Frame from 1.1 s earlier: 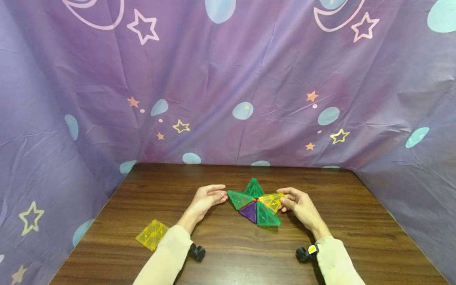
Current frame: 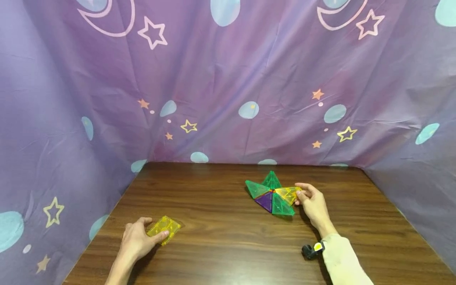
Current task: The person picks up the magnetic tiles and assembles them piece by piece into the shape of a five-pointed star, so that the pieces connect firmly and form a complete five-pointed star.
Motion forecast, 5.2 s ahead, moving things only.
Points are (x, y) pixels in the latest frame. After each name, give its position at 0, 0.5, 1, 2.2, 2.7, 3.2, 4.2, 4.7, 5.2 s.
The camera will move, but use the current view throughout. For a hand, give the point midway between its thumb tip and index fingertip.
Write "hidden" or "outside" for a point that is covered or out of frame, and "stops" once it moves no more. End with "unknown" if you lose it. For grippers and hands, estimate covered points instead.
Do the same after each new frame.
yellow folded magnetic tile piece: (165, 230) (194, 220) (237, 216) (216, 212) (216, 213) (215, 213) (218, 211) stops
left hand: (168, 223) (193, 217) (233, 212) (216, 207) (217, 208) (218, 211) (214, 204) stops
right hand: (300, 187) (301, 186) (299, 189) (262, 180) (230, 208) (229, 211) (233, 204) (284, 168) (293, 185)

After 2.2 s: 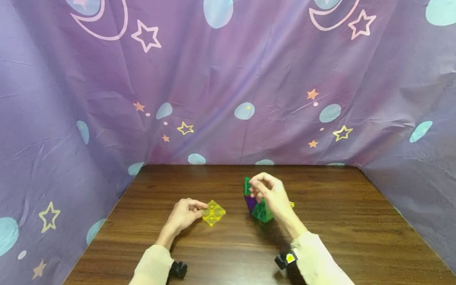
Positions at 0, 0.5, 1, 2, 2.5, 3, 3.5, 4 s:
yellow folded magnetic tile piece: (213, 213) (213, 214) (212, 214) (215, 212) (215, 211) (216, 210) (240, 205) (245, 201)
left hand: (213, 209) (214, 209) (215, 212) (211, 205) (211, 205) (212, 205) (235, 199) (240, 194)
right hand: (258, 180) (228, 209) (226, 212) (230, 205) (280, 168) (290, 185) (286, 188) (286, 187)

